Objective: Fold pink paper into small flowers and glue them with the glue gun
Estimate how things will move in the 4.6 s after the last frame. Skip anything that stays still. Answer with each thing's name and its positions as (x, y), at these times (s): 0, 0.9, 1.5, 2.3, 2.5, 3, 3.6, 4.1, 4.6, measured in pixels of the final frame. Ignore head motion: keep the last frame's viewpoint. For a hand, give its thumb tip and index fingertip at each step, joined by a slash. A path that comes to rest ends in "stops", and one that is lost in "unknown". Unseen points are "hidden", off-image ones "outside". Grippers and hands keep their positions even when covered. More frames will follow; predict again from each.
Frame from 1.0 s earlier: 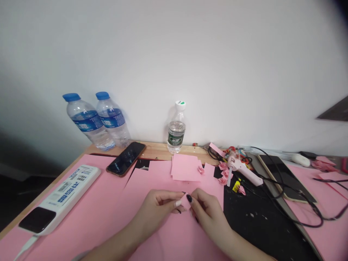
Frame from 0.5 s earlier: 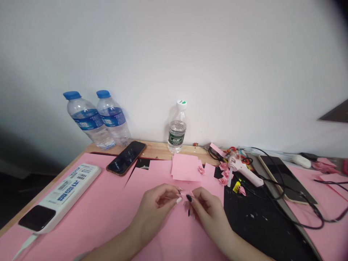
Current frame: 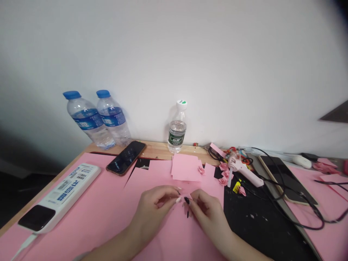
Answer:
small folded pink paper: (183, 199) (184, 200) (182, 203) (184, 210) (185, 210) (187, 215) (187, 213) (183, 202) (184, 196)
left hand: (177, 198)/(180, 199) (181, 200)/(180, 207) (178, 197)/(177, 208) (183, 202)/(178, 214) (186, 200)/(181, 201) (189, 206)/(182, 219) (186, 203)/(182, 218) (183, 195)/(183, 206) (186, 201)/(185, 211)
right hand: (187, 197)/(189, 210) (184, 200)/(189, 213) (187, 200)/(189, 215) (186, 201)/(193, 218) (187, 201)/(194, 217) (187, 200)/(195, 217) (188, 199)/(195, 216) (188, 199)/(192, 214) (189, 195)/(188, 207)

